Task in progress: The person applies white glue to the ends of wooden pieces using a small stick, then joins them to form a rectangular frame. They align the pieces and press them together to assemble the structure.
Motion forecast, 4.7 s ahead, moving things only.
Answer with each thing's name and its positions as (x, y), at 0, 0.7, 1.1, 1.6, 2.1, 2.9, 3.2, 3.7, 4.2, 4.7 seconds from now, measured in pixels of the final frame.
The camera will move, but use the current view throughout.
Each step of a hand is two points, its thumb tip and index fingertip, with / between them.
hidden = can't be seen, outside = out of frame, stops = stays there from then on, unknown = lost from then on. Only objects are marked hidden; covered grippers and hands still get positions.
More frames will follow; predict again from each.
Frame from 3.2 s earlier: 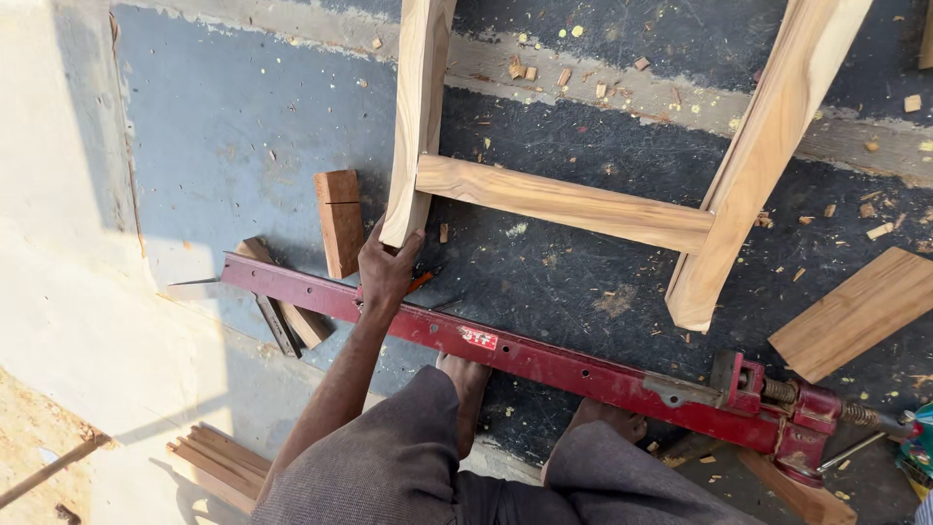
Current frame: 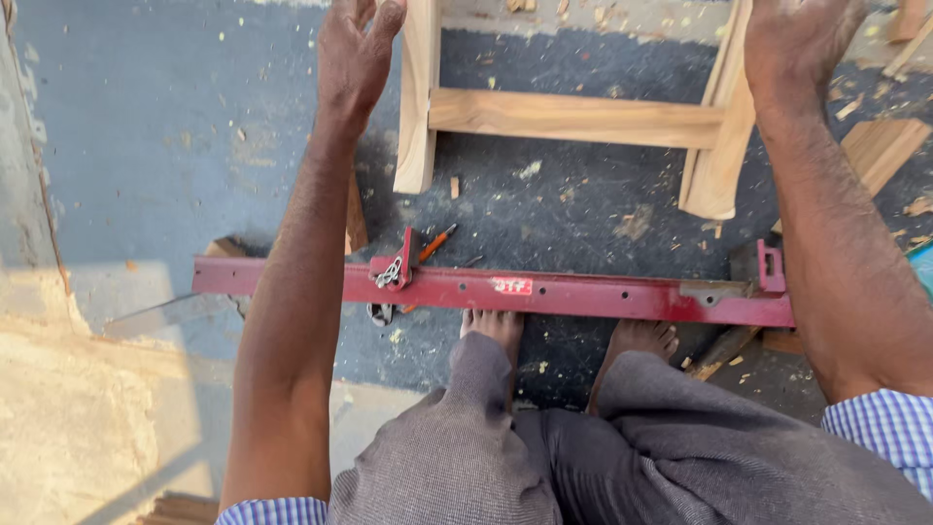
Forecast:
small reddish wood block with saw cut: (354, 216) (354, 216) (354, 216) (354, 216) (404, 64) (394, 93) (378, 92) (288, 145) (288, 145) (356, 123)
wide light wooden plank offcut: (875, 157) (875, 157) (875, 157) (875, 157) (875, 157) (832, 130) (861, 88) (358, 45) (418, 79) (396, 84)

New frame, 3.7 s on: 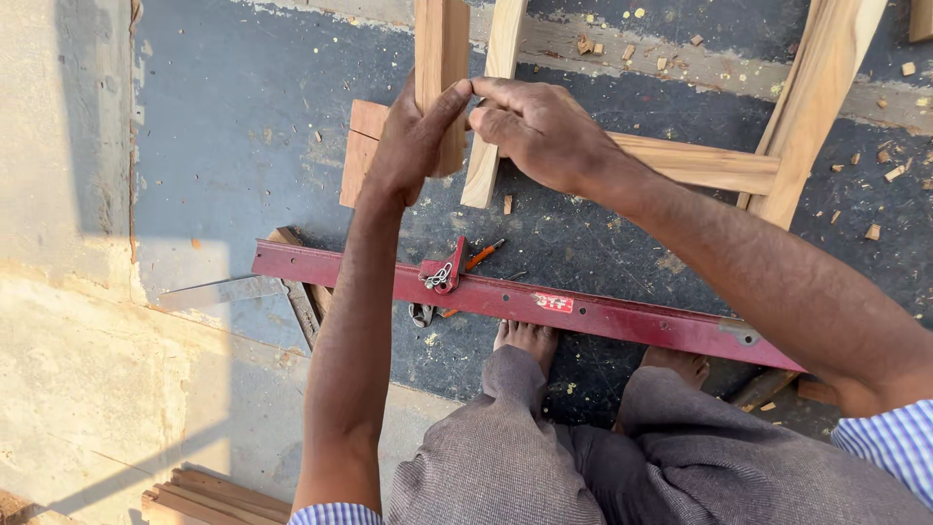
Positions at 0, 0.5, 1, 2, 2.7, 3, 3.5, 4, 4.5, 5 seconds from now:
long red bar clamp: (590, 315) (590, 315) (590, 315) (590, 315) (590, 315) (588, 312) (583, 291) (594, 185) (583, 210) (614, 218)
small reddish wood block with saw cut: (363, 152) (363, 152) (431, 139) (823, 177) (827, 158) (827, 158) (827, 158) (827, 158) (827, 158) (802, 179)
wide light wooden plank offcut: (442, 73) (479, 109) (465, 108) stops
left hand: (464, 92)/(452, 70) (449, 90)/(445, 81) (439, 152)/(425, 123) (391, 160)/(386, 162) (298, 225)/(282, 225) (388, 285)/(407, 276) (349, 250)/(350, 236) (368, 169)/(369, 164) (498, 151)/(485, 116) (759, 201)/(834, 176)
right hand: (492, 117)/(486, 95) (748, 119)/(740, 108) (658, 213)/(653, 167) (821, 184)/(853, 184) (712, 359)/(731, 292) (713, 340)/(700, 296) (760, 340)/(738, 280) (770, 232)/(751, 173) (734, 247)/(716, 200) (718, 254)/(705, 207)

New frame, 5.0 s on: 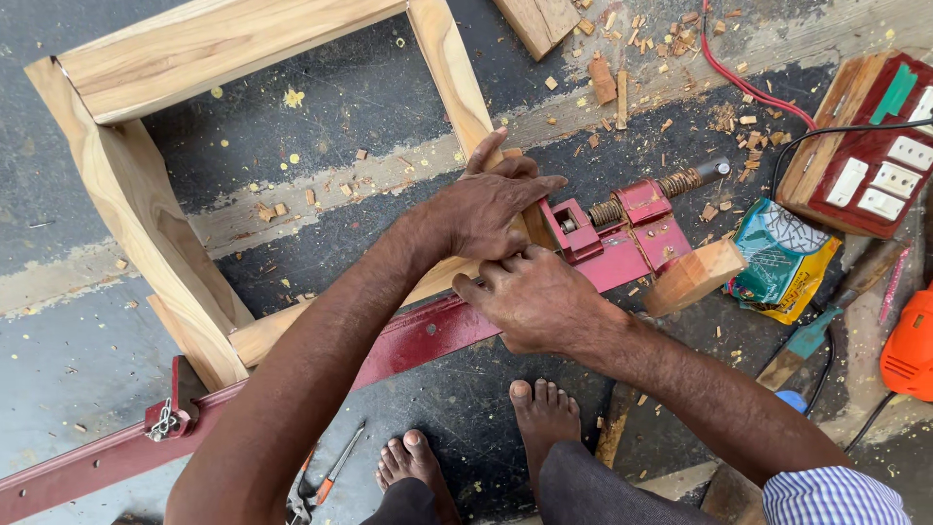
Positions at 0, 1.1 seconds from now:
left hand: (512, 239)/(560, 177) (526, 207)/(553, 202)

